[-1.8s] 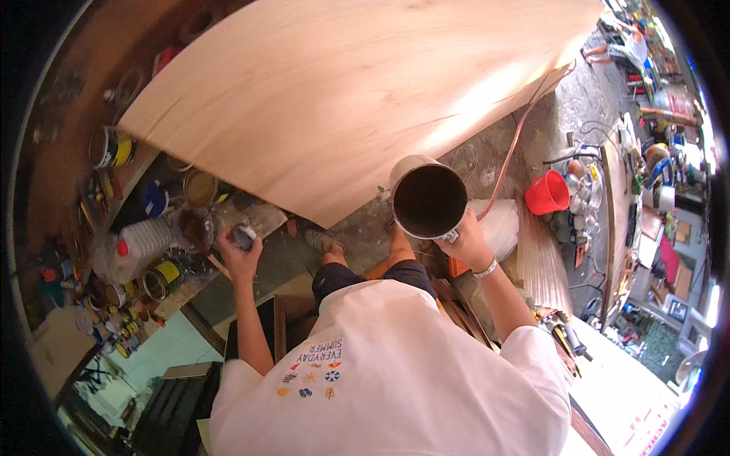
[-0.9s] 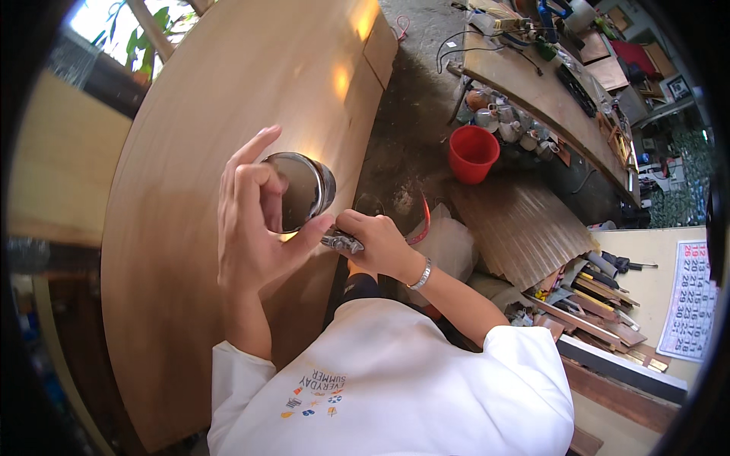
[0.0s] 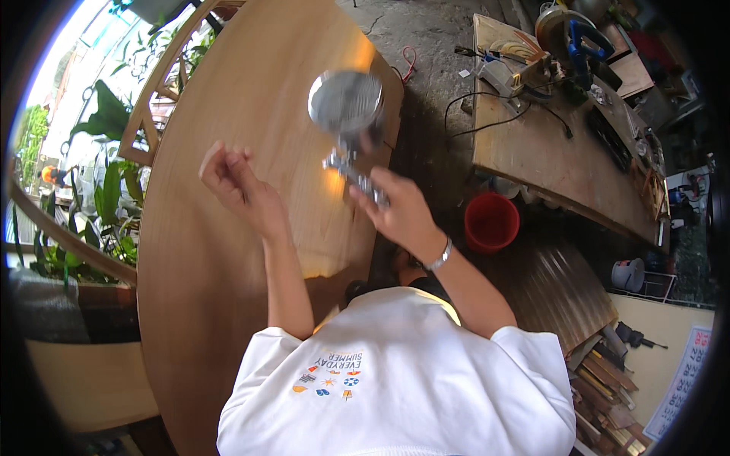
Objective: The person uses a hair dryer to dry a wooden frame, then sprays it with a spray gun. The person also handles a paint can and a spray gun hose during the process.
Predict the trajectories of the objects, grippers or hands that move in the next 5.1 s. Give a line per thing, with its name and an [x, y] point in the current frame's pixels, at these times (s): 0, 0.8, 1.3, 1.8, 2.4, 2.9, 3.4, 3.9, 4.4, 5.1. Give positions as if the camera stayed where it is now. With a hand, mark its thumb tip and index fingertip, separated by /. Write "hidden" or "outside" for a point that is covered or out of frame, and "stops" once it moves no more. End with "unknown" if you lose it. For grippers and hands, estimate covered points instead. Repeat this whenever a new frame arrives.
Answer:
metal spray gun with cup: [348, 142] outside outside outside outside outside outside [181, 13] [199, 32] [158, 43]
round metal cup lid: [344, 98] outside outside outside outside outside outside [172, 9] [190, 34] [148, 42]
red air hose: [442, 197] [451, 12] [448, 9] outside outside outside outside [229, 3] [235, 5] [205, 19]
left hand: [251, 153]/[245, 137] [387, 91]/[385, 92] [362, 89]/[362, 90] [372, 49]/[372, 52] [369, 19]/[370, 26] [349, 5]/[352, 9] [302, 6]/[305, 9] [272, 7]/[276, 5] [269, 9]/[272, 9] [251, 14]/[255, 13]
right hand: [358, 194]/[374, 187] outside outside outside outside outside outside [187, 15]/[188, 17] [206, 26]/[204, 28] [164, 44]/[167, 44]

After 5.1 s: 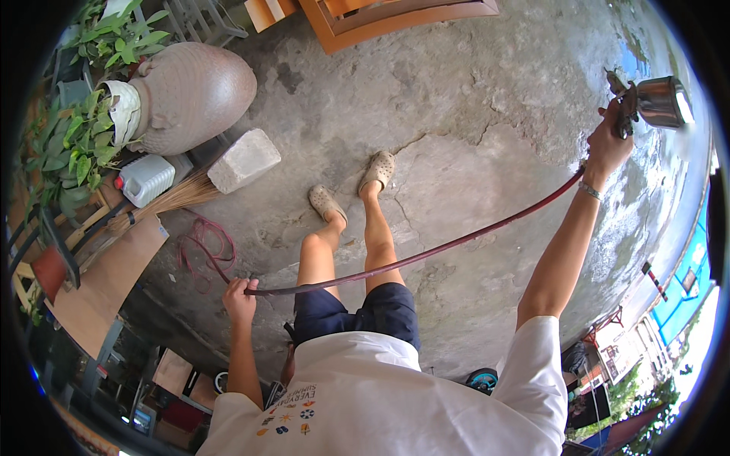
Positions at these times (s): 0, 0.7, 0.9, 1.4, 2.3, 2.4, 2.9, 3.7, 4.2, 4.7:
metal spray gun with cup: [639, 105] [645, 74] [625, 66] [415, 70] hidden hidden outside hidden hidden hidden
round metal cup lid: [681, 103] hidden hidden outside hidden hidden hidden hidden hidden hidden
red air hose: [422, 255] [398, 272] [391, 278] [309, 329] [321, 163] [333, 167] [331, 197] [457, 122] [405, 153] [492, 119]
left hand: [256, 280]/[247, 284] [240, 276]/[235, 280] [236, 278]/[231, 282] [213, 277]/[212, 279] [242, 275]/[246, 289] [243, 275]/[246, 288] [235, 277]/[240, 290] [253, 248]/[255, 259] [246, 280]/[250, 287] [273, 253]/[275, 258]
right hand: [607, 100]/[599, 109] [606, 70]/[603, 89] [595, 75]/[589, 96] [391, 143]/[405, 140] outside outside outside unknown

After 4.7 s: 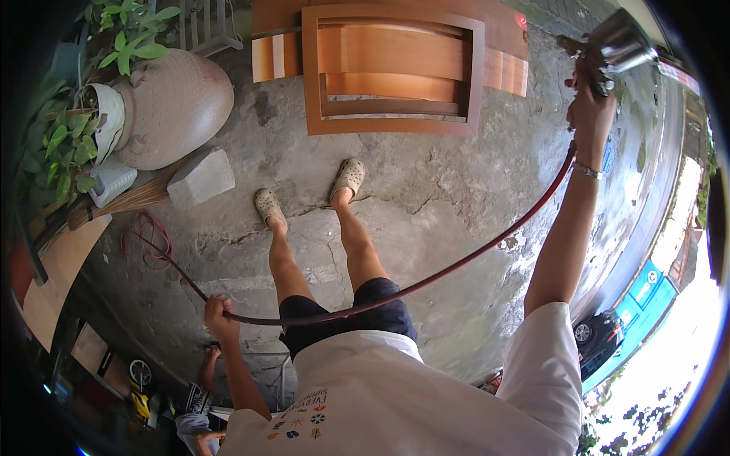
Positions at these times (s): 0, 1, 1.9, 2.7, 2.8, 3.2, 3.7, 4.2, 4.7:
metal spray gun with cup: [602, 55] [544, 258] [467, 217] [319, 221] [379, 189] [628, 163] [571, 131] [587, 46] [577, 130]
round metal cup lid: [639, 34] [581, 263] [505, 219] [343, 165] [414, 139] [665, 160] [588, 104] [606, 20] [592, 87]
red air hose: [416, 286] [343, 331] [329, 332] [277, 375] [292, 374] [444, 315] [526, 270] [549, 223] [534, 284]
left hand: [225, 298]/[225, 299] [199, 291]/[195, 291] [206, 319]/[200, 320] [183, 321]/[181, 316] [188, 320]/[187, 317] [291, 319]/[285, 328] [402, 302]/[399, 312] [430, 300]/[429, 309] [408, 306]/[407, 315]
right hand: [578, 63]/[572, 76] [520, 258]/[512, 257] [437, 229]/[438, 228] [305, 267]/[322, 267] [353, 232]/[366, 236] [603, 169]/[596, 165] [568, 163]/[567, 157] [581, 70]/[576, 70] [584, 167]/[583, 155]

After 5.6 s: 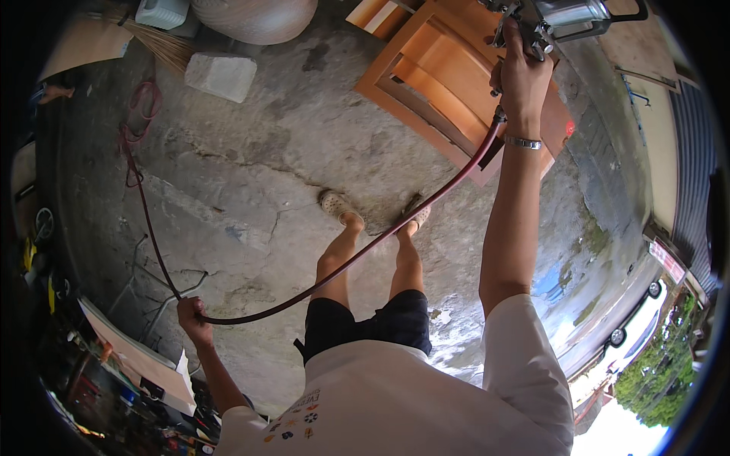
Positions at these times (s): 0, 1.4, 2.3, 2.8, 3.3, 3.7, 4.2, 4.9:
metal spray gun with cup: [545, 21] outside [643, 202] [478, 132] [314, 155] outside [283, 164] [453, 22]
round metal cup lid: [605, 11] hidden [679, 197] [541, 138] [348, 157] [332, 158] [315, 159] [408, 196]
red air hose: [365, 251] [580, 165] [433, 318] [197, 249] [133, 199] [157, 92] [117, 182] [158, 120]
left hand: [198, 300]/[199, 304] [491, 277]/[487, 286] [246, 266]/[250, 268] [73, 226]/[74, 230] [76, 161]/[78, 160] [83, 124]/[84, 128] [86, 122]/[85, 130] [85, 118]/[86, 126]
right hand: [508, 22]/[500, 37] outside [625, 210]/[616, 202] [428, 148]/[427, 145] [275, 162]/[284, 167] outside [252, 171]/[258, 181] [401, 26]/[414, 43]

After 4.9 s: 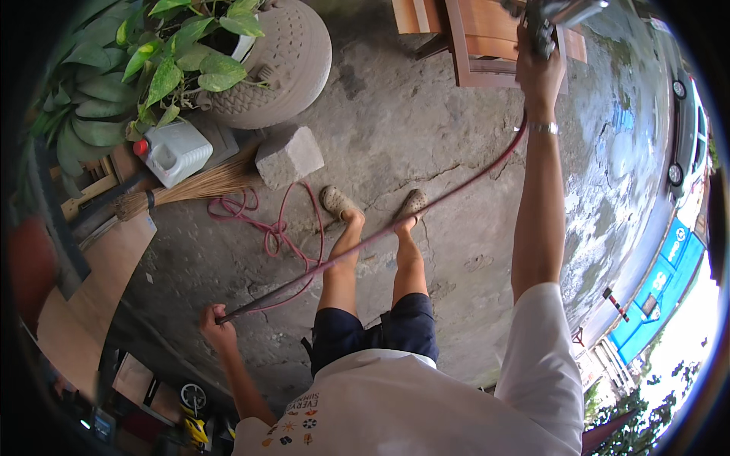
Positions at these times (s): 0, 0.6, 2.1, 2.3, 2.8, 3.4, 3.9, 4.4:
metal spray gun with cup: [550, 17] [601, 146] [627, 68] [641, 108] [572, 131] [627, 102] [603, 12] [550, 199]
round metal cup lid: [574, 144] [619, 134] [651, 61] [663, 101] [584, 108] [644, 86] hidden [576, 154]
red air hose: [382, 233] [471, 284] [536, 197] [538, 215] [474, 282] [546, 236] [540, 199] [434, 326]
left hand: [217, 305]/[222, 309] [285, 301]/[281, 309] [364, 303]/[362, 307] [381, 296]/[378, 300] [331, 311]/[331, 318] [388, 286]/[381, 292] [378, 294]/[376, 300] [310, 305]/[301, 304]
right hand: [520, 34]/[524, 39] [576, 165]/[575, 172] [612, 68]/[607, 78] [630, 108]/[622, 116] [551, 174]/[553, 167] [616, 113]/[611, 120] [596, 35]/[591, 41] [545, 237]/[549, 221]

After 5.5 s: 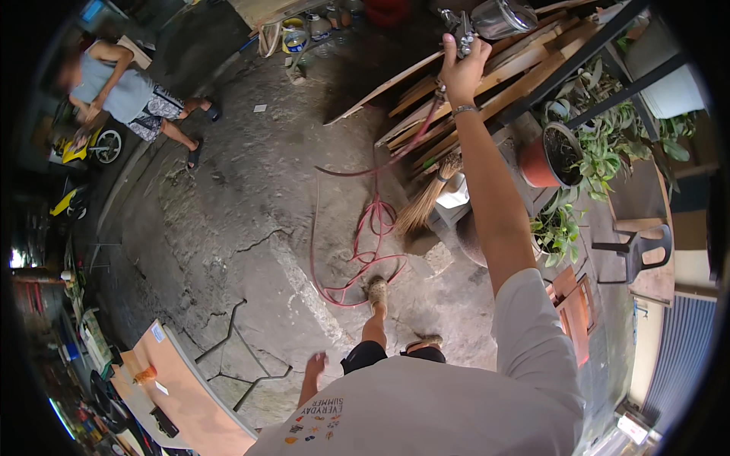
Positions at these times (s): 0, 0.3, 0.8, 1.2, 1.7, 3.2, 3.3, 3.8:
metal spray gun with cup: [479, 23] [474, 29] [509, 44] hidden hidden hidden hidden hidden
red air hose: [371, 171] [358, 136] [460, 291] hidden hidden hidden hidden hidden
brown wooden frame: [574, 313] [574, 313] [574, 313] [574, 313] [567, 341] [561, 365] [532, 384] [316, 407]
left hand: [326, 359]/[324, 360] [308, 294]/[309, 290] [377, 314]/[373, 315] [484, 314]/[476, 316] [531, 303]/[520, 305] [521, 369]/[520, 366] [482, 405]/[491, 390] [243, 452]/[277, 435]
right hand: [440, 32]/[463, 33] [430, 44]/[462, 33] [479, 329]/[480, 320] [560, 380]/[550, 380] [552, 372]/[542, 368] [564, 354]/[551, 351] [556, 342]/[540, 344] [422, 302]/[395, 319]

